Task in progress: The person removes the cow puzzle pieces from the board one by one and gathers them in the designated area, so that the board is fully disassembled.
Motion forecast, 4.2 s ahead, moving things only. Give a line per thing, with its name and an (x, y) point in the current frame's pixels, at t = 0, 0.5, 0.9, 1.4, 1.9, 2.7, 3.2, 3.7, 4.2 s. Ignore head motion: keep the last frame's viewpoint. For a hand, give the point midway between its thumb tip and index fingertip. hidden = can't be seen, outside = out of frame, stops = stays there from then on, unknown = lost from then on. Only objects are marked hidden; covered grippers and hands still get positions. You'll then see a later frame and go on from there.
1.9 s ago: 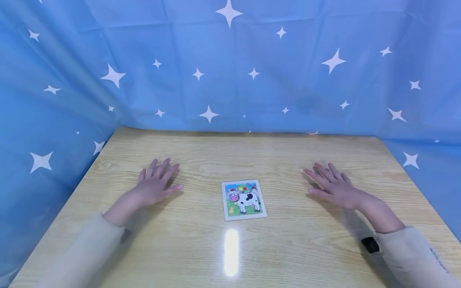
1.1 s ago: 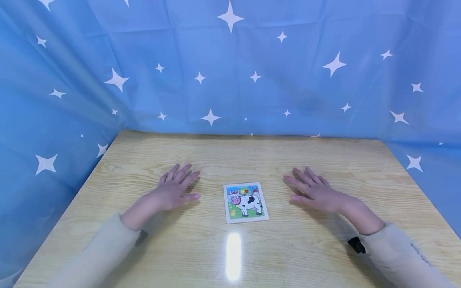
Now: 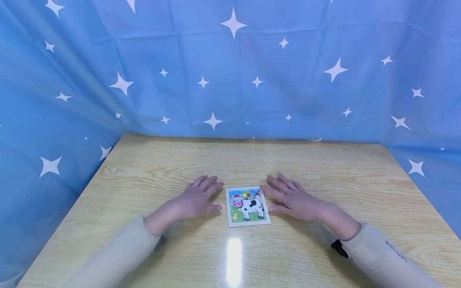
left hand: (228, 195) (236, 199) (238, 201) stops
right hand: (271, 198) (265, 202) (263, 204) (260, 207) (255, 211) (252, 212) stops

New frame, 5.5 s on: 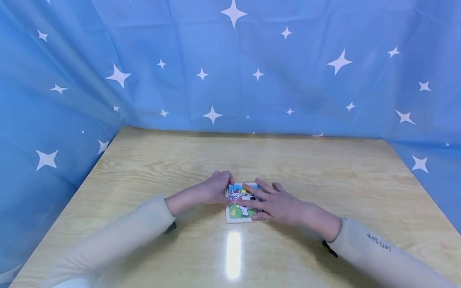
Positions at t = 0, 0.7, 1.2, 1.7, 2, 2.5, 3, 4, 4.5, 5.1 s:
puzzle piece with cow's head top and sky: (234, 190) (234, 190) (226, 187) (213, 183) (205, 185) (192, 185) (182, 185) (169, 185) stops
left hand: (238, 196) (237, 185) (230, 181) (216, 178) (210, 180) (196, 182) (185, 182) (173, 182) (171, 181) (197, 189)

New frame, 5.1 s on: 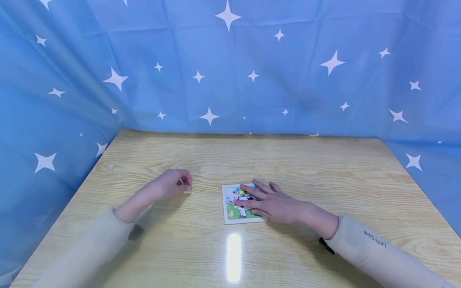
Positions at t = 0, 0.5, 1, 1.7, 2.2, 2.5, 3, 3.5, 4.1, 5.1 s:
left hand: (195, 189) (213, 195) (226, 197) (235, 195) (244, 196) (244, 196) (244, 197) (244, 197) (243, 196) (245, 189)
right hand: (249, 207) (251, 201) (255, 198) (258, 196) (258, 197) (259, 197) (259, 198) (259, 199) (259, 199) (256, 203)

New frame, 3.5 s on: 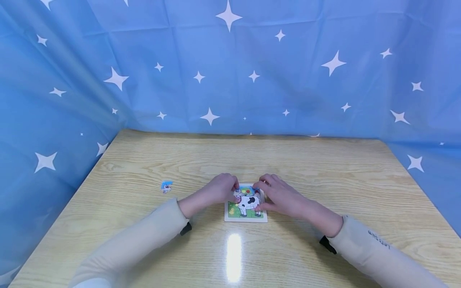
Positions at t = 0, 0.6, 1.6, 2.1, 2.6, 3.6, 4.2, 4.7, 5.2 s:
puzzle piece with yellow and red scenery: (246, 191) (245, 190) (244, 190) (245, 189) (243, 188) (227, 184) (215, 187) (201, 184) (193, 184)
left hand: (244, 197) (243, 197) (245, 189) (247, 189) (243, 187) (225, 184) (213, 188) (199, 186) (190, 186)

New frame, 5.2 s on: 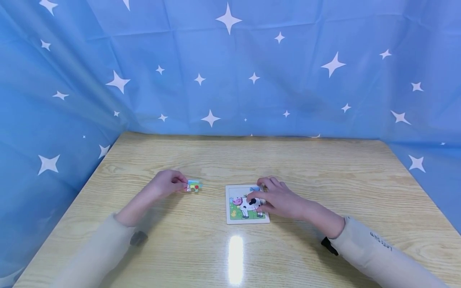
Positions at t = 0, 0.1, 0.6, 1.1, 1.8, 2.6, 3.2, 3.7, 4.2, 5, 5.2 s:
puzzle piece with yellow and red scenery: (194, 186) (191, 186) (185, 186) stops
left hand: (191, 187) (190, 188) (182, 188) (181, 187) (184, 187) (209, 193) (225, 197) (236, 197) (249, 198) (257, 199) (257, 199)
right hand: (257, 206) (258, 207) (258, 207) (258, 206) (257, 206) (258, 200) (261, 199) stops

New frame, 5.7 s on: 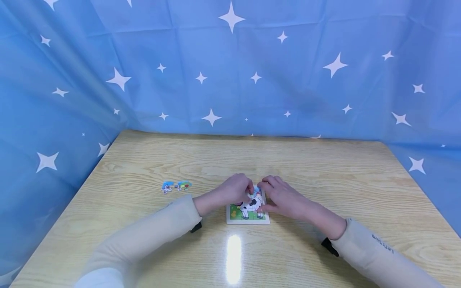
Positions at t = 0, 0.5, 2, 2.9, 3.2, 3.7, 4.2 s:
puzzle piece with sky and red roof: (256, 192) (256, 192) (255, 191) (238, 188) (231, 187) (221, 186) (210, 185)
left hand: (257, 201) (256, 201) (256, 188) (239, 182) (233, 181) (223, 180) (212, 179)

